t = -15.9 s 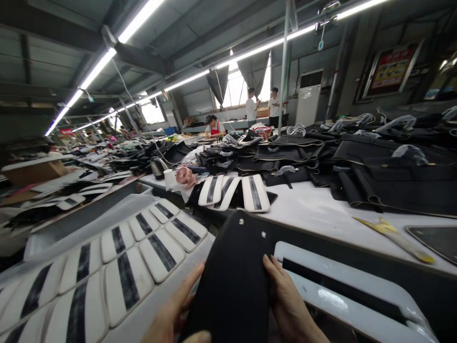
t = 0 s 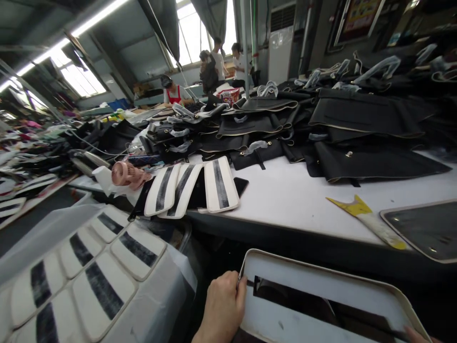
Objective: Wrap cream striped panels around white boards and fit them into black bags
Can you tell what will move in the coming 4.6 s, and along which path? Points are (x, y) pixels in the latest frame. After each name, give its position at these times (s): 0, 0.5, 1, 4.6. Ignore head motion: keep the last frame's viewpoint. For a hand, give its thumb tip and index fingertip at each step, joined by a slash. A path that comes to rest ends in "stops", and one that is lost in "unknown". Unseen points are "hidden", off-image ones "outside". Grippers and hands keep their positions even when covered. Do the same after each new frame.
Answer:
black leather bag: (321, 270) (264, 260) hidden outside
cream panel with black stripe: (161, 190) (161, 190) (157, 190) (321, 309)
left hand: (244, 276)/(242, 296) (217, 255)/(217, 253) (144, 209)/(142, 211) (245, 267)/(259, 278)

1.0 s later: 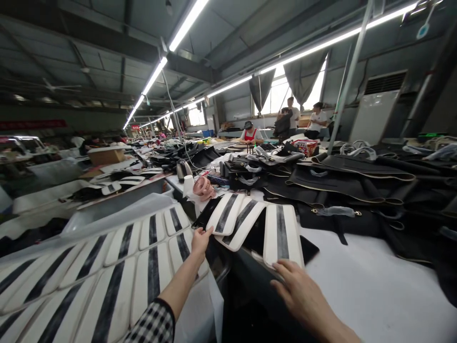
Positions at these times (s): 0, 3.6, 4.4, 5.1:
cream panel with black stripe: (225, 213) outside outside outside
left hand: (212, 227)/(209, 227) outside outside outside
right hand: (276, 279)/(271, 268) outside outside outside

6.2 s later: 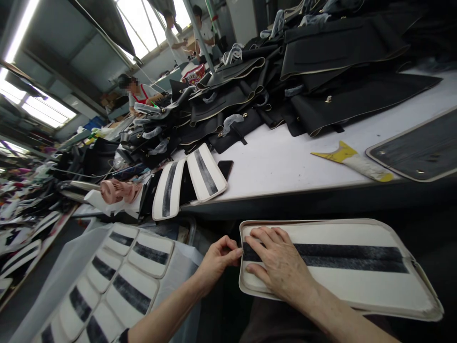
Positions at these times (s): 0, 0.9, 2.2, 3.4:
black leather bag: (300, 319) (259, 314) (261, 319) (275, 314)
cream panel with black stripe: (332, 261) (316, 261) (309, 264) (326, 259)
left hand: (242, 251)/(235, 256) (236, 249)/(236, 257) (233, 256)/(242, 260) (244, 250)/(237, 249)
right hand: (246, 266)/(245, 242) (246, 267)/(237, 251) (244, 269)/(241, 250) (245, 268)/(244, 247)

